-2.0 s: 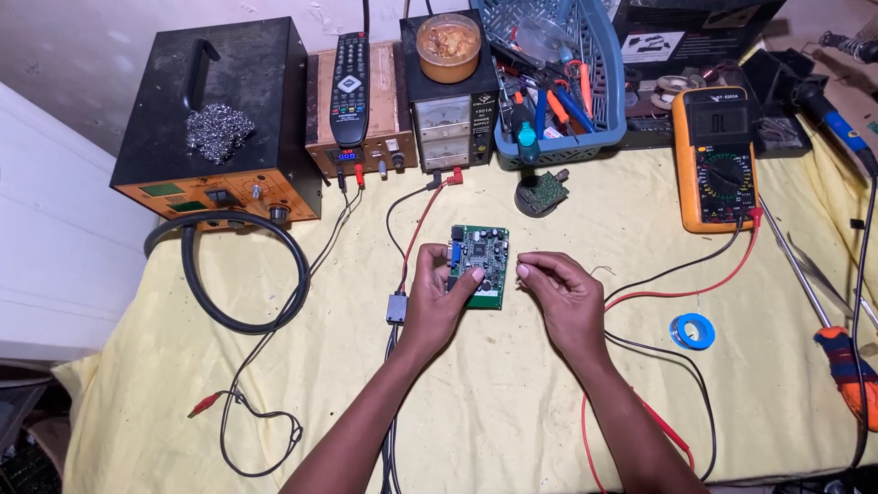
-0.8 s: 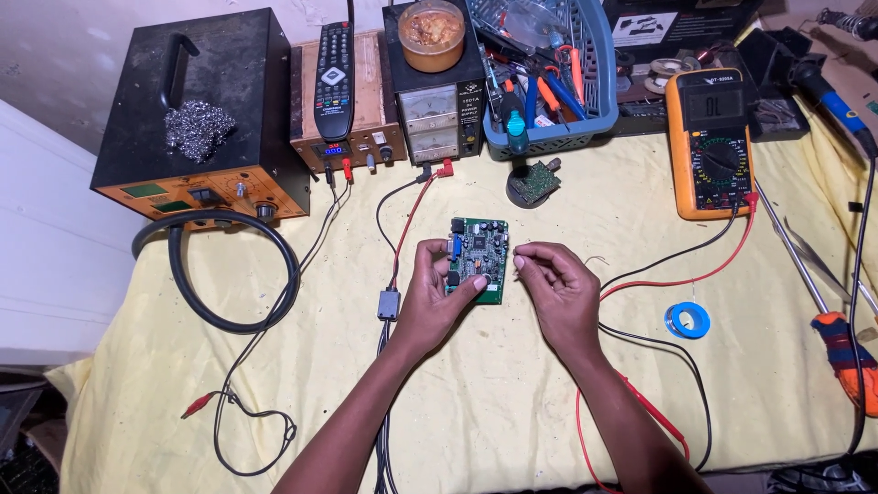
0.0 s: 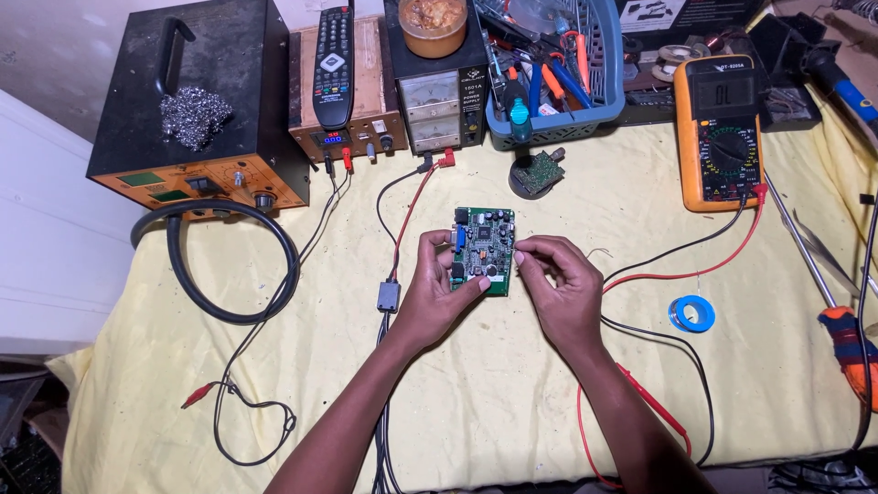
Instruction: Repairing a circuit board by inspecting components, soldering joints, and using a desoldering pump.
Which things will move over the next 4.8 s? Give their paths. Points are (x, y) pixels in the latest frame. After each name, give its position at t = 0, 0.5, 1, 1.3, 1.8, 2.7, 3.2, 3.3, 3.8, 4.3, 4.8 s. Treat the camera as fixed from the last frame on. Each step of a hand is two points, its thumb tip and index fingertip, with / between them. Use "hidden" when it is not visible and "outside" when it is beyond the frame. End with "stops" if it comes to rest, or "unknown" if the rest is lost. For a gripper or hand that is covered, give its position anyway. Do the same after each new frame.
left hand: (486, 279)/(460, 238) (478, 276)/(454, 237) (472, 272)/(455, 231) (466, 271)/(463, 217) (466, 281)/(466, 213) (465, 277)/(466, 217) stops
right hand: (520, 253)/(518, 245) (522, 253)/(523, 243) (514, 253)/(514, 245) (523, 251)/(521, 241) (525, 247)/(527, 239) (549, 236)/(551, 230) (550, 237)/(553, 232) (551, 241)/(555, 235) (537, 260)/(516, 244) (533, 258)/(515, 243) (539, 253)/(538, 220)

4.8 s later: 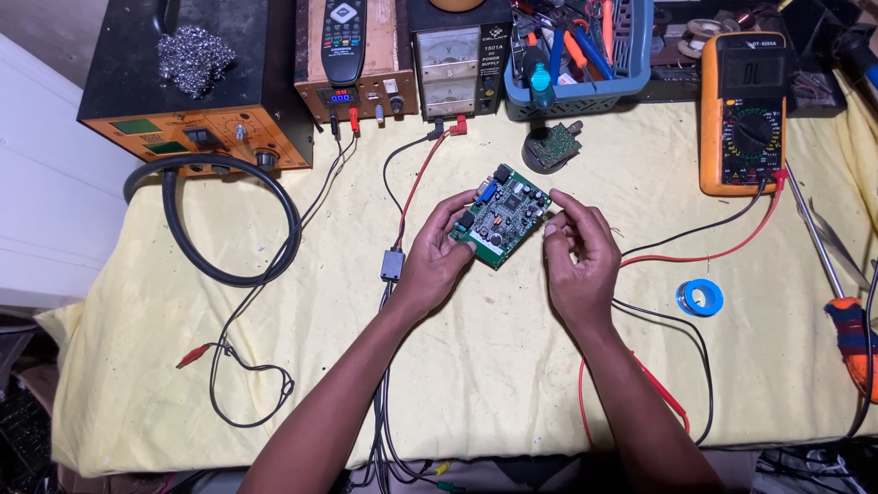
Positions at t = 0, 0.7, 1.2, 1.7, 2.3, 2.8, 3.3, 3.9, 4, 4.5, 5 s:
left hand: (471, 246)/(475, 184) (476, 250)/(456, 180) (480, 235)/(497, 215) (497, 246)/(514, 242) (462, 238)/(461, 181) (480, 248)/(477, 184) (508, 257)/(486, 185) (508, 254)/(479, 210) stops
right hand: (552, 229)/(554, 194) (557, 227)/(555, 207) (576, 215)/(569, 202) (562, 216)/(547, 214) (557, 219)/(555, 210) (561, 218)/(558, 208) (562, 217)/(561, 205) (561, 216)/(561, 203) (560, 217)/(560, 204) (562, 216)/(560, 203) (572, 213)/(566, 196)

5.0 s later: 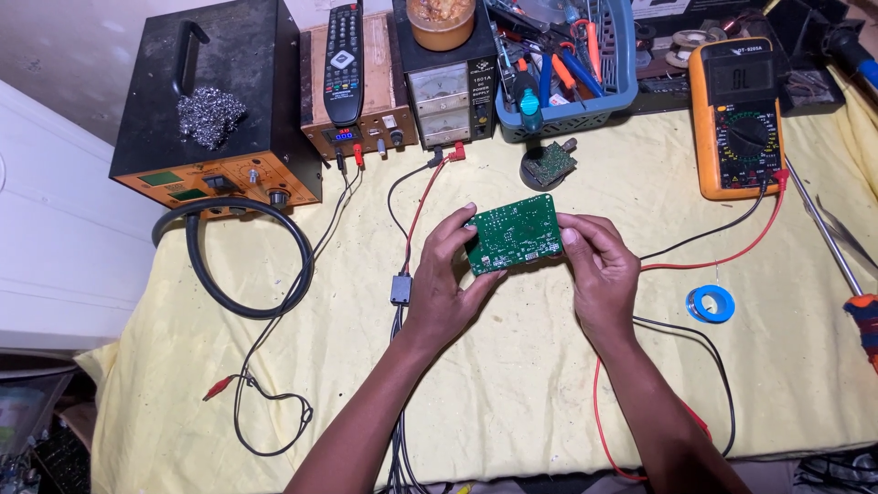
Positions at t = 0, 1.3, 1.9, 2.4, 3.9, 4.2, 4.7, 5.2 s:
green circuit board with blue VGA port: (514, 233) (493, 252) (500, 250) (505, 236) (486, 224) (490, 227) (495, 236) (495, 241)
left hand: (504, 271)/(477, 230) (484, 254)/(475, 240) (500, 278)/(504, 279) (493, 264)/(440, 211) (480, 252)/(461, 233) (481, 252)/(462, 231) (487, 258)/(472, 235) (487, 257)/(475, 237)
right hand: (567, 228)/(560, 212) (532, 251)/(532, 234) (552, 240)/(529, 250) (555, 241)/(535, 247) (542, 239)/(544, 229) (539, 242)/(543, 231) (517, 258)/(519, 246) (520, 257)/(516, 249)

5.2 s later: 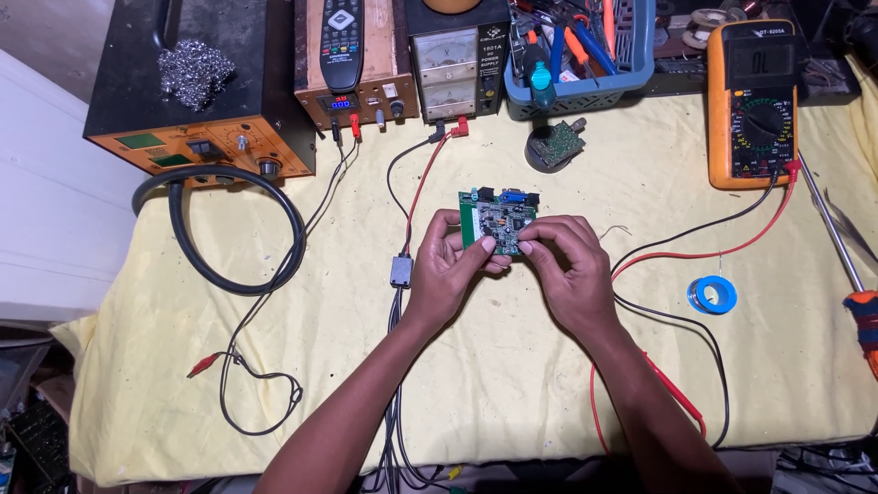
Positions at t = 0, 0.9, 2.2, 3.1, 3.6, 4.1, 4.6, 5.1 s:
right hand: (524, 242)/(521, 233) (524, 243)/(520, 237) (519, 253)/(514, 248) (515, 256)/(512, 248) (516, 254)/(512, 247) (515, 253)/(508, 247) stops

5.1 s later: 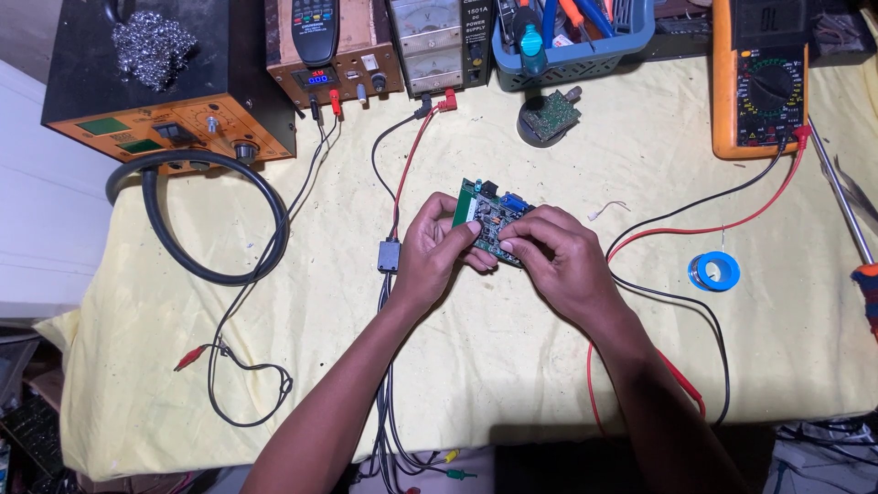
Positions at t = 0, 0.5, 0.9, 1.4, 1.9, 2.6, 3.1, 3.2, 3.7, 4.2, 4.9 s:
green circuit board with blue VGA port: (492, 220) (491, 218) (501, 206) (495, 188) (512, 177) (507, 177) (510, 185) (511, 186) (510, 189) (509, 190) (506, 201)
left hand: (478, 225)/(473, 213) (474, 223)/(472, 212) (470, 215)/(471, 200) (460, 207)/(460, 188) (480, 206)/(473, 180) (480, 210)/(471, 182) (481, 214)/(474, 184) (485, 216)/(477, 185) (488, 219)/(480, 191) (489, 220)/(481, 191) (462, 202)/(460, 175)
right hand: (504, 238)/(500, 235) (502, 242)/(498, 238) (518, 226)/(512, 220) (536, 218)/(533, 213) (560, 221)/(555, 217) (555, 223)/(550, 218) (539, 221)/(538, 218) (536, 220)/(533, 216) (529, 219)/(525, 214) (525, 220)/(522, 213) (553, 219)/(547, 219)

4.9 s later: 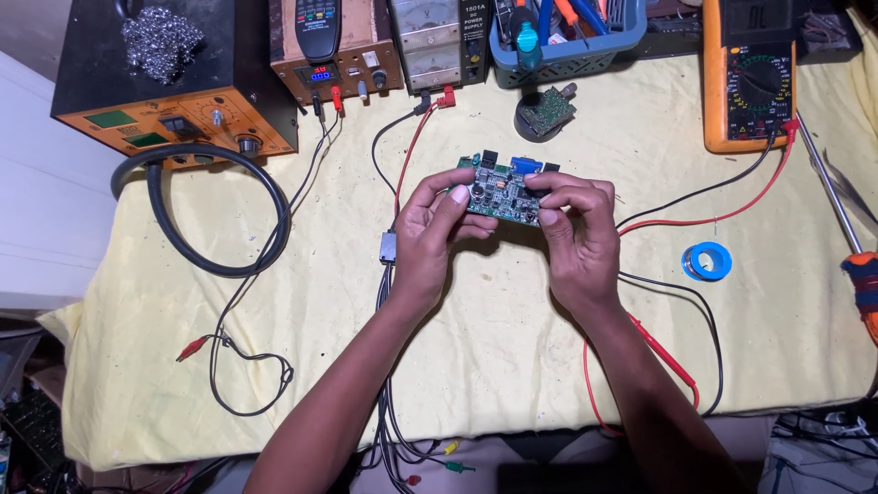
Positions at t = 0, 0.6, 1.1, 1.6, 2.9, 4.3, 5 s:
green circuit board with blue VGA port: (503, 189) (513, 205) (501, 213) (495, 216) (511, 268) (518, 279) (517, 275)
left hand: (461, 191)/(460, 166) (489, 205)/(481, 195) (477, 200)/(462, 204) (468, 198)/(454, 199) (502, 243)/(509, 233) (511, 254)/(514, 249) (510, 249)/(513, 231)
right hand: (549, 206)/(543, 207) (572, 189)/(573, 187) (553, 195)/(551, 194) (548, 199)/(549, 197) (570, 211)/(566, 203) outside unknown

